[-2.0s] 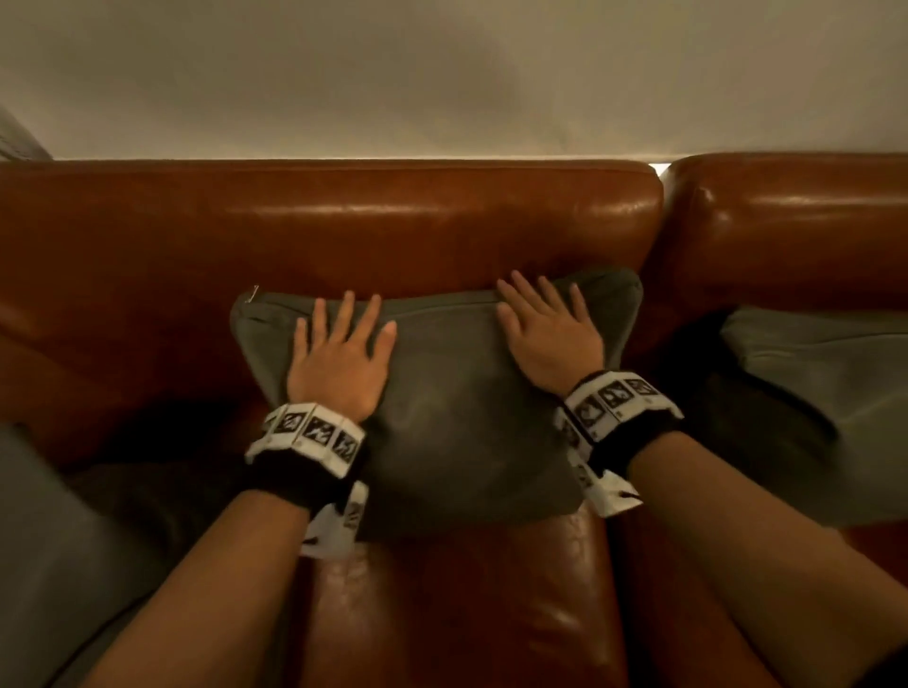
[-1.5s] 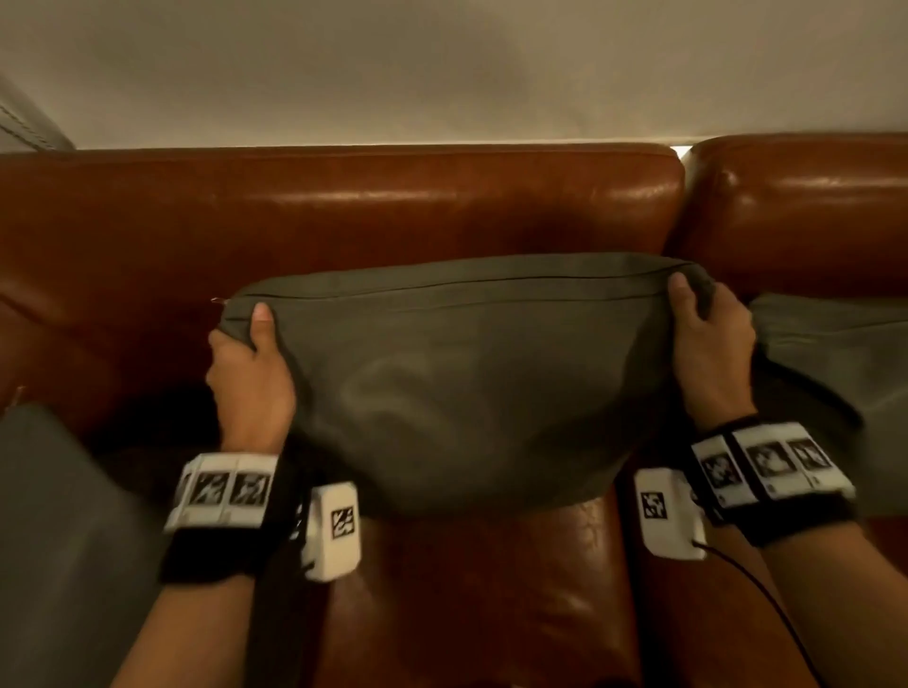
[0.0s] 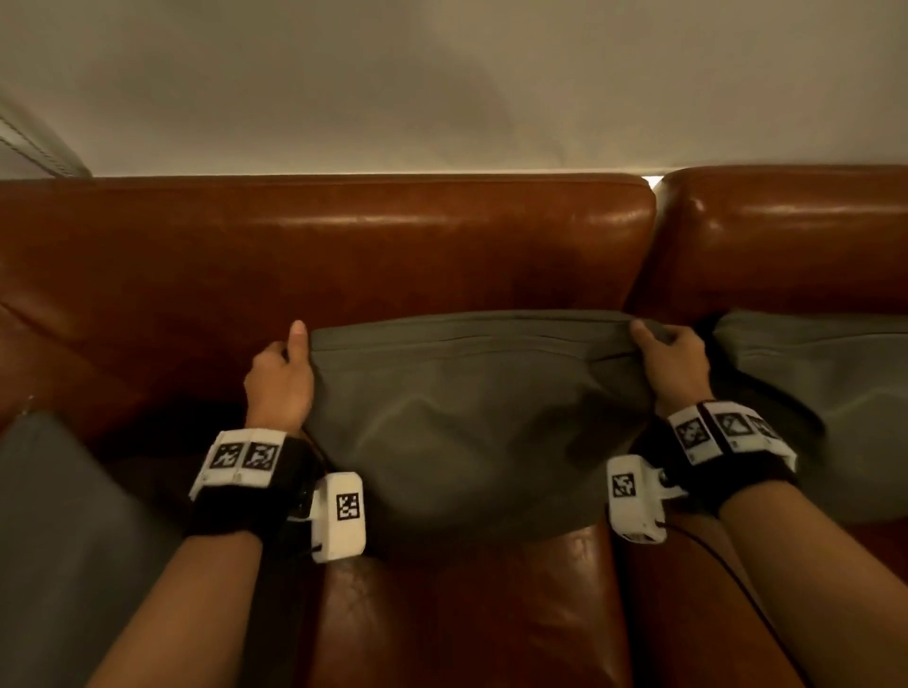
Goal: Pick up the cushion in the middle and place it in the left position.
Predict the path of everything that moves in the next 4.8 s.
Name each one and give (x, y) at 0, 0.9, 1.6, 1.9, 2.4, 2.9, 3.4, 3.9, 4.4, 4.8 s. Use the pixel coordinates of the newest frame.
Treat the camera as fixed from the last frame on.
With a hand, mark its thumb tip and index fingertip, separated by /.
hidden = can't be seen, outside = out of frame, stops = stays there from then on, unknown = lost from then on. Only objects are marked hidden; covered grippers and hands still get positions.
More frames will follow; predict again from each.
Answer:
grey zippered cushion: (475, 426) (463, 402) (470, 399) (470, 407) (470, 402) (462, 397) (465, 388) (463, 402) (463, 395) (464, 410)
left hand: (297, 320)/(309, 351) (274, 389)/(256, 394) (292, 379)/(254, 384) (286, 365)/(297, 382) (383, 333)/(364, 300) (443, 430)/(426, 380) (445, 334)/(435, 298) (370, 333)/(355, 302) (265, 319)/(275, 351) (278, 382)/(288, 384)
right hand: (635, 318)/(656, 327) (642, 343)/(649, 353) (635, 336)/(658, 338) (653, 370)/(626, 384) (553, 325)/(572, 298) (507, 412)/(516, 360) (492, 321)/(496, 284) (571, 314)/(576, 287) (629, 305)/(622, 317) (635, 361)/(625, 353)

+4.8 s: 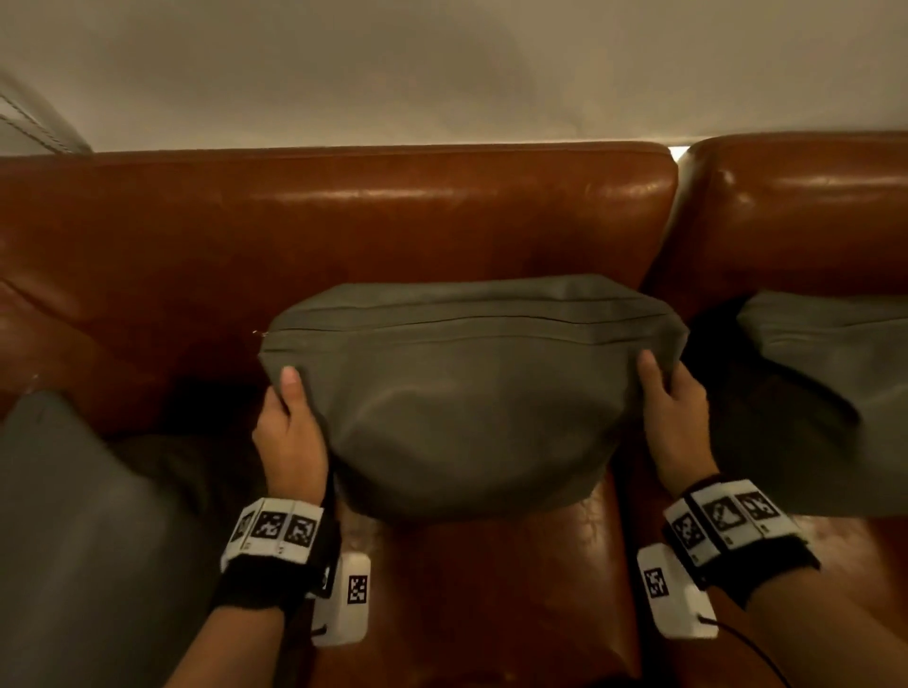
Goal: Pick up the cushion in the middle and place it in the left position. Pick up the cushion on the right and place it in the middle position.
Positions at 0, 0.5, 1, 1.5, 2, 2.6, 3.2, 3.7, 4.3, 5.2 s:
grey zippered cushion: (830, 400) (830, 400) (830, 400) (830, 400) (830, 400) (830, 400) (830, 400) (823, 360) (849, 382) (820, 404)
left hand: (280, 365)/(292, 366) (293, 346)/(250, 332) (317, 317)/(317, 302) (289, 342)/(279, 370) (244, 361)/(273, 386) (256, 378)/(251, 385) outside (891, 393)/(850, 326) outside (856, 339)/(821, 299)
right hand: (654, 346)/(643, 337) (639, 336)/(710, 304) (623, 297)/(632, 284) (639, 340)/(625, 362) (688, 335)/(648, 360) (790, 373)/(743, 402) outside (905, 364)/outside outside outside

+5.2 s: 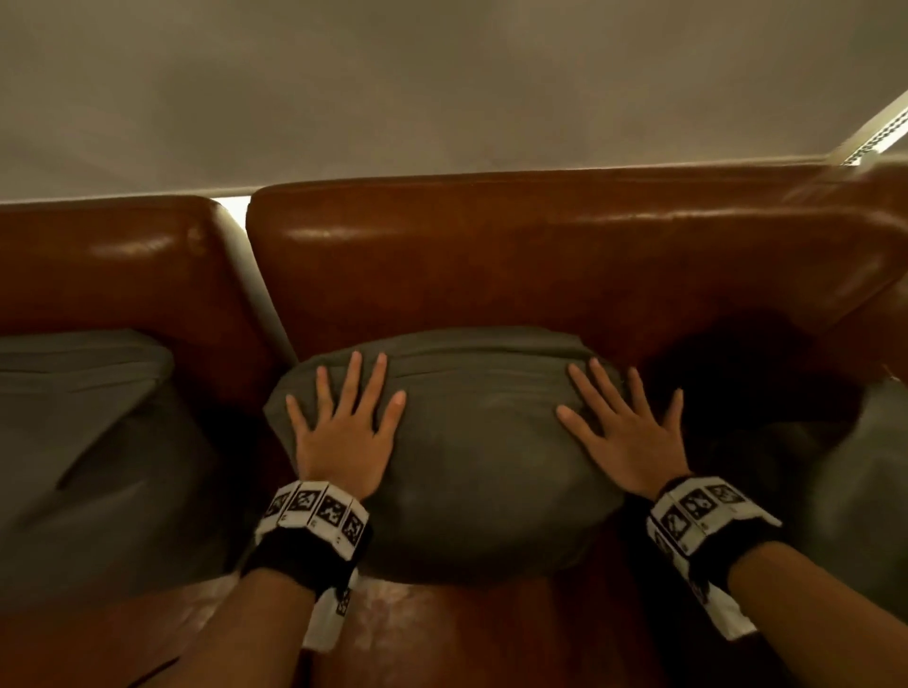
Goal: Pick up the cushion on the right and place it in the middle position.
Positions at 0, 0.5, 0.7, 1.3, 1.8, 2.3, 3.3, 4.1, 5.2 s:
grey zippered cushion: (471, 451) (465, 445) (464, 443) (468, 451) (466, 442) (463, 464) (458, 455) (454, 466) (455, 453)
left hand: (398, 393)/(376, 350) (276, 366)/(274, 393) (254, 380)/(259, 401) (250, 403)/(254, 439) (204, 389)/(234, 435) (227, 450)/(239, 443) (266, 424)/(225, 369) (257, 435)/(250, 435) (222, 391)/(246, 437)
right hand: (563, 411)/(576, 364) (642, 358)/(628, 378) (666, 363)/(666, 376) (343, 424)/(342, 384) (688, 358)/(704, 357) (666, 420)/(675, 421) (649, 392)/(680, 356) (657, 409)/(658, 393) (485, 404)/(490, 361)

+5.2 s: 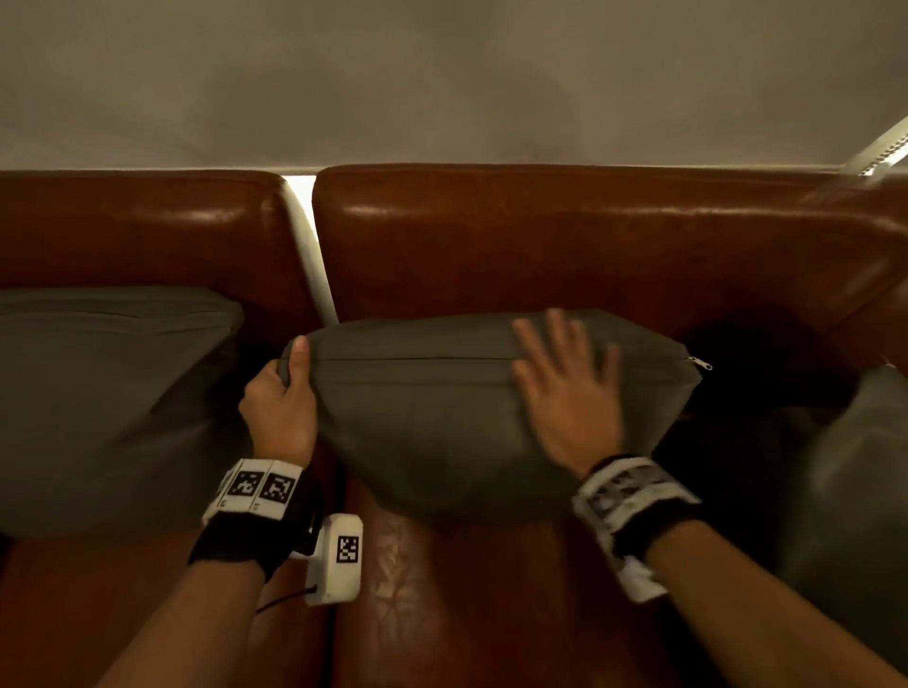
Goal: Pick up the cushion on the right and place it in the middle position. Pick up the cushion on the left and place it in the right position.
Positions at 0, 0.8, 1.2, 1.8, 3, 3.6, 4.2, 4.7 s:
grey zippered cushion: (485, 414) (483, 423) (486, 419) (478, 413) (476, 420) (474, 425) (451, 366) (451, 366)
left hand: (296, 337)/(311, 381) (303, 352)/(300, 356) (314, 334)/(313, 359) (454, 339)/(449, 304) (313, 359)/(324, 374) (304, 329)/(312, 363) (558, 508)/(558, 503) (794, 600)/(882, 573)
right hand: (519, 367)/(522, 332) (646, 358)/(644, 370) (643, 351)/(639, 366) (498, 347)/(502, 310) (635, 376)/(620, 382) (635, 339)/(630, 368) (700, 558)/(681, 562) (882, 676)/outside

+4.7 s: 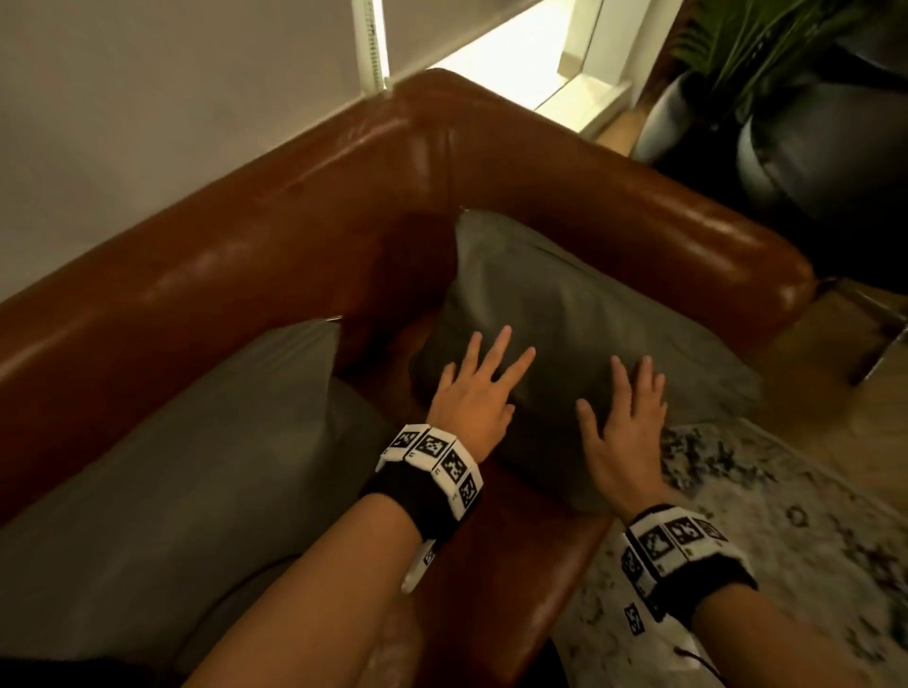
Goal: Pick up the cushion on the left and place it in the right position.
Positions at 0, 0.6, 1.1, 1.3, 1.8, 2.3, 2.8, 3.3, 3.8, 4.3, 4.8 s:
grey zippered cushion: (575, 348) (583, 318) (586, 330) (579, 337) (583, 331) (582, 339) (583, 346) (585, 344) (582, 336) (594, 331) (589, 337)
left hand: (515, 404)/(532, 344) (522, 360)/(543, 299) (598, 270)/(605, 244) (570, 313)/(577, 286) (521, 238)/(505, 214) (466, 239)/(453, 259) (477, 229)/(459, 240) (484, 214)/(466, 215) (563, 274)/(565, 252) (605, 315)/(620, 290) (466, 225)/(448, 249)
right hand: (580, 401)/(616, 358) (562, 340)/(604, 309) (587, 292)/(607, 264) (564, 332)/(582, 308) (654, 330)/(674, 309) (731, 341)/(721, 375) (749, 389)/(732, 398) (748, 380)/(741, 392) (617, 311)/(633, 290) (610, 322)/(623, 291) (754, 374)/(725, 404)

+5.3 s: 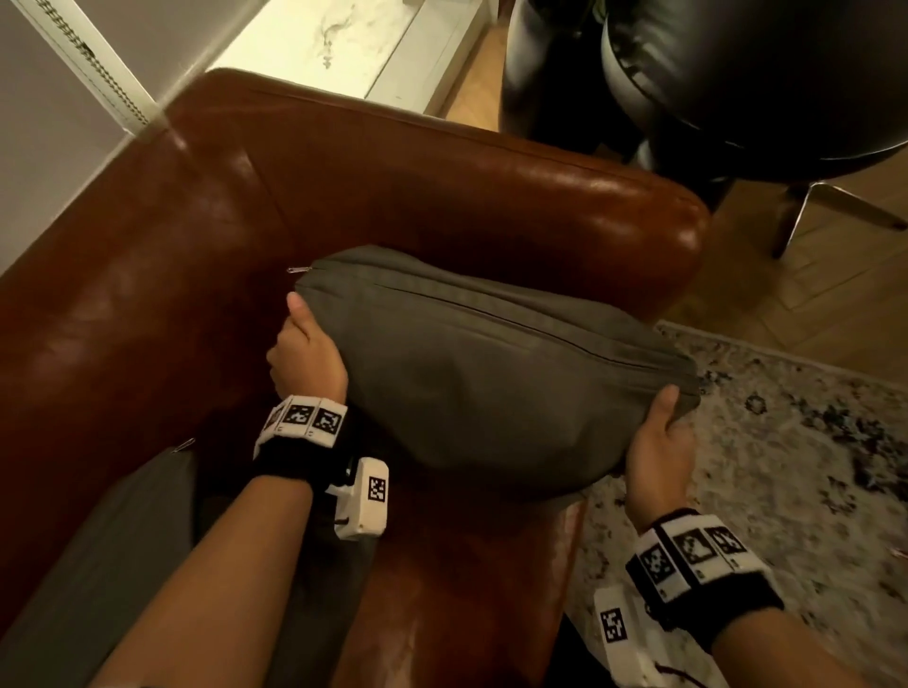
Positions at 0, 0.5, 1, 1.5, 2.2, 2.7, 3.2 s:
left hand: (285, 291)/(302, 307) (300, 283)/(276, 283) (375, 327)/(354, 285) (318, 331)/(326, 348) (305, 225)/(275, 236) (341, 269)/(320, 243) (307, 234)/(284, 246)
right hand: (680, 379)/(635, 413) (695, 365)/(738, 367) (612, 368)/(645, 332) (665, 403)/(649, 413) (719, 323)/(732, 328) (624, 331)/(639, 317) (640, 314)/(654, 322)

